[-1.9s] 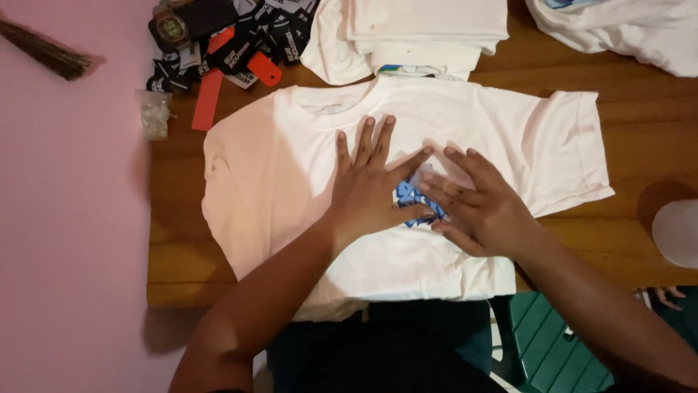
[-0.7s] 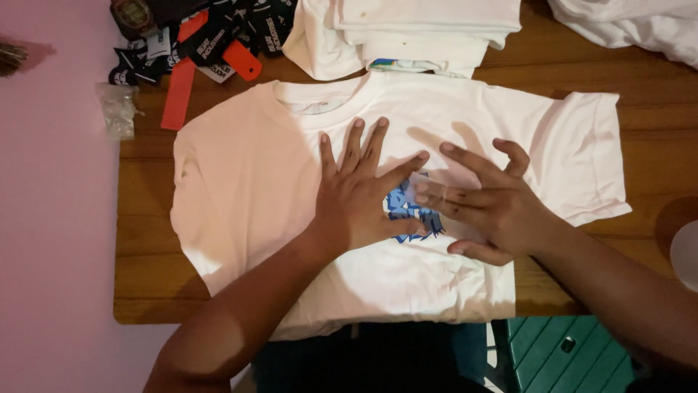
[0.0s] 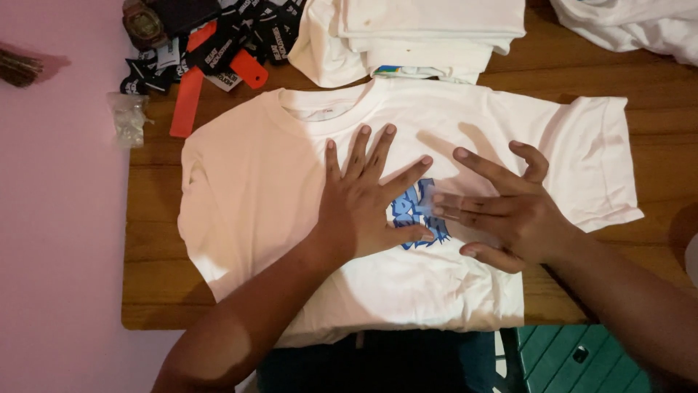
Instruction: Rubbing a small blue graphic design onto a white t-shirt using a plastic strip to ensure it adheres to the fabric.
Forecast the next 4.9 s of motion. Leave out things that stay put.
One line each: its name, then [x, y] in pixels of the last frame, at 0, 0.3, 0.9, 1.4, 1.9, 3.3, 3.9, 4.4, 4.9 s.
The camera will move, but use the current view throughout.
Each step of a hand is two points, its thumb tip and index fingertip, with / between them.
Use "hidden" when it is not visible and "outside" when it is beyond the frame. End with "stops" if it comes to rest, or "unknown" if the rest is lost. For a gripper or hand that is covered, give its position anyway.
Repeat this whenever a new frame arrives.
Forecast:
clear plastic tape strip: [443, 204] [439, 203] [427, 206] [433, 196] [439, 200] [407, 228] [410, 222] [419, 226] [410, 227]
left hand: [432, 236]/[429, 159] [432, 237]/[427, 159] [429, 234]/[428, 156] [432, 236]/[427, 158] [432, 236]/[427, 156] [408, 282]/[403, 181] [409, 280]/[404, 179] [410, 281]/[408, 181] [410, 267]/[405, 181]
right hand: [463, 245]/[433, 208] [463, 243]/[428, 212] [445, 261]/[415, 212] [457, 249]/[427, 206] [465, 252]/[438, 209] [427, 281]/[396, 235] [428, 273]/[398, 227] [441, 283]/[411, 237] [433, 283]/[397, 231]

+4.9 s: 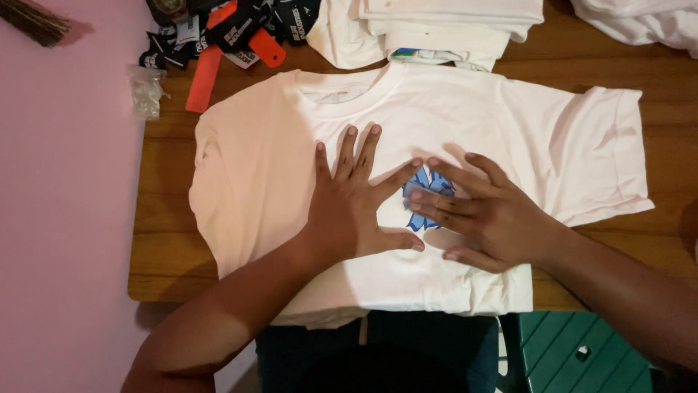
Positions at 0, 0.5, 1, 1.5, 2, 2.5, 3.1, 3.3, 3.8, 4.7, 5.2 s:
clear plastic tape strip: [424, 202] [418, 201] [424, 200] [421, 219] [424, 215] [429, 214] [425, 224] [426, 212] [429, 201] [427, 191] [422, 213]
left hand: [420, 248]/[419, 160] [420, 252]/[420, 159] [420, 251]/[420, 159] [420, 251]/[418, 160] [419, 255]/[419, 158] [418, 251]/[424, 176] [416, 256]/[418, 165] [416, 256]/[419, 167] [417, 257]/[416, 162] [417, 259]/[412, 159] [417, 258]/[412, 157]
right hand: [445, 258]/[411, 206] [443, 262]/[407, 207] [451, 255]/[414, 209] [446, 268]/[410, 223] [455, 269]/[418, 226] [457, 267]/[424, 227] [454, 275]/[415, 231] [458, 267]/[419, 219] [451, 257]/[416, 207] [453, 249]/[421, 196] [458, 279]/[421, 226]

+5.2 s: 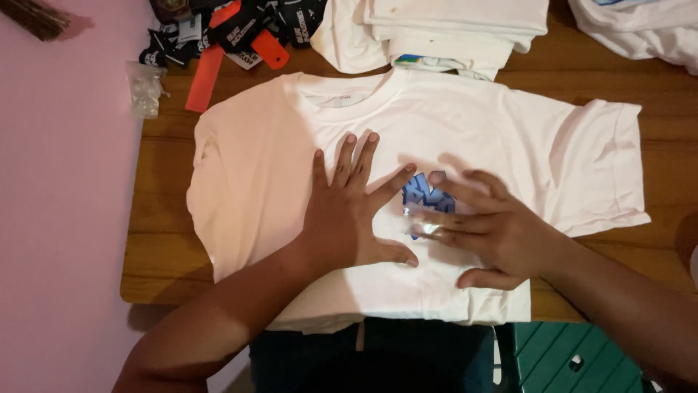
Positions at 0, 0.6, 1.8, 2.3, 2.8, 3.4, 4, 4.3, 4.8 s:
clear plastic tape strip: [422, 222] [440, 201] [433, 209] [435, 206] [430, 218] [427, 213] [436, 229] stops
left hand: [415, 265]/[413, 164] [415, 265]/[413, 165] [434, 260]/[441, 166] [436, 257]/[437, 166] [434, 251]/[436, 163] [433, 256]/[434, 162] [430, 264]/[438, 182] [430, 262]/[437, 180] [433, 268]/[437, 172]
right hand: [457, 289]/[420, 235] [478, 260]/[447, 230] [458, 266]/[441, 226] [456, 265]/[429, 212] [459, 272]/[423, 223] [452, 266]/[420, 218] [466, 283]/[428, 239] [454, 276]/[422, 228] [467, 291]/[425, 238]

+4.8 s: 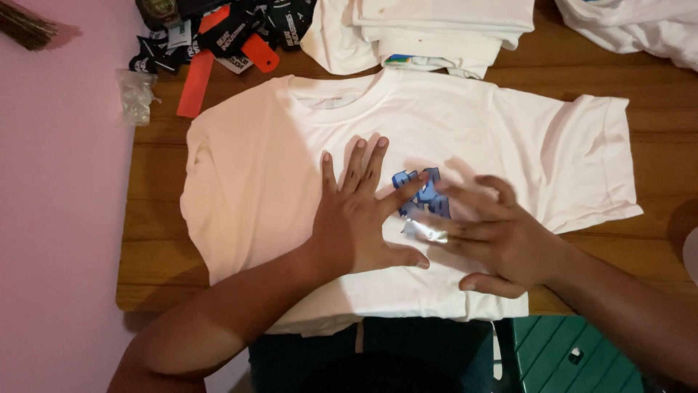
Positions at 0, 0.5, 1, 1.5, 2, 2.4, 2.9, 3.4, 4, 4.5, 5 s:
clear plastic tape strip: [428, 228] [433, 219] [453, 176] [461, 184] [446, 206] [444, 206] [452, 202] [457, 198] [462, 204] [450, 210] [456, 204]
left hand: [428, 266]/[429, 170] [427, 265]/[429, 172] [413, 258]/[431, 196] [442, 241]/[437, 181] [442, 247]/[446, 166] stops
right hand: [461, 288]/[418, 236] [466, 269]/[426, 227] [456, 252]/[450, 181] [460, 252]/[456, 192] [472, 262]/[441, 216] [468, 259]/[435, 215] [475, 237]/[441, 210] [477, 236]/[444, 206] [483, 253]/[458, 217] [476, 255]/[444, 218] [479, 256]/[446, 210]

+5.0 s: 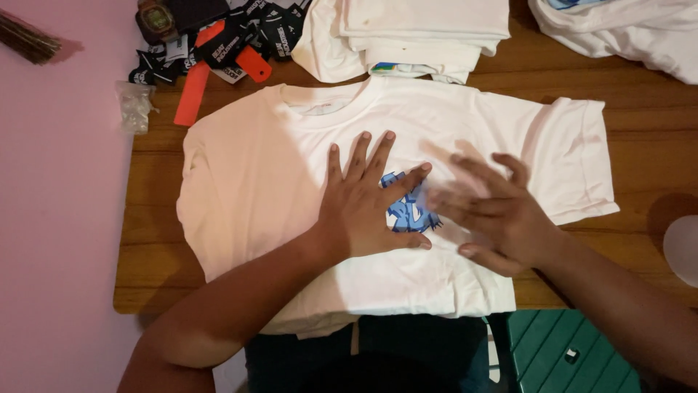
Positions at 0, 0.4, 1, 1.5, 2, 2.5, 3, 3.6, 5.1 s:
clear plastic tape strip: [438, 201] [422, 212] [423, 223] [430, 215] [428, 217] [450, 188] [399, 137] [395, 156] [389, 161]
left hand: [428, 244]/[428, 164] [429, 252]/[430, 163] [430, 255]/[429, 163] [428, 256]/[429, 162] [428, 256]/[428, 162] [430, 252]/[422, 158] [377, 159]/[368, 138] [373, 159]/[369, 156] [369, 151]/[365, 158]
right hand: [462, 249]/[430, 207] [451, 269]/[422, 227] [456, 273]/[419, 232] [459, 262]/[423, 223] [458, 264]/[420, 225] [473, 211]/[459, 213] [417, 139]/[397, 125] [423, 156]/[400, 144] [400, 176]/[389, 174]

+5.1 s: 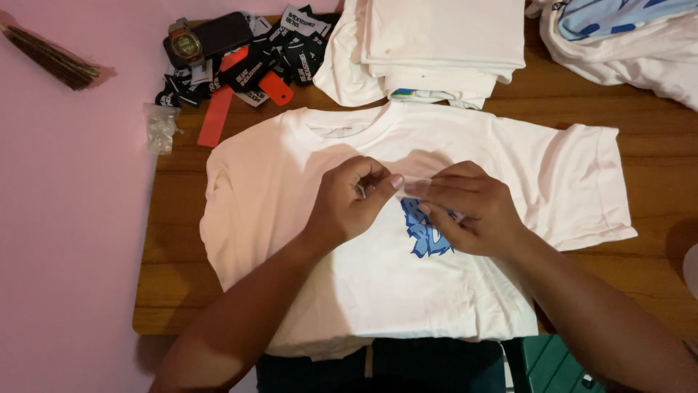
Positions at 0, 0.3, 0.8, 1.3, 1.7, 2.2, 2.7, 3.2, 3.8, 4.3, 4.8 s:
clear plastic tape strip: [413, 188] [412, 188] [407, 176] [410, 174] [407, 175] [408, 178] [410, 184] stops
left hand: [394, 177]/[389, 183] [395, 181]/[393, 189] [382, 169]/[385, 177] [389, 166]/[389, 166] [392, 171]/[389, 166] [393, 174]/[392, 170] [396, 179]/[396, 177] [394, 176]/[395, 174] [394, 179]/[397, 177] [399, 185]/[396, 179] [400, 184]/[397, 179]
right hand: [424, 202]/[414, 199] [424, 204]/[411, 196] [443, 195]/[431, 190] [435, 199]/[432, 186] [426, 205]/[424, 189] [426, 207]/[423, 194] [421, 208]/[422, 200] [422, 201]/[424, 195] [424, 200]/[421, 200] [424, 197]/[425, 192] [424, 199]/[421, 196]

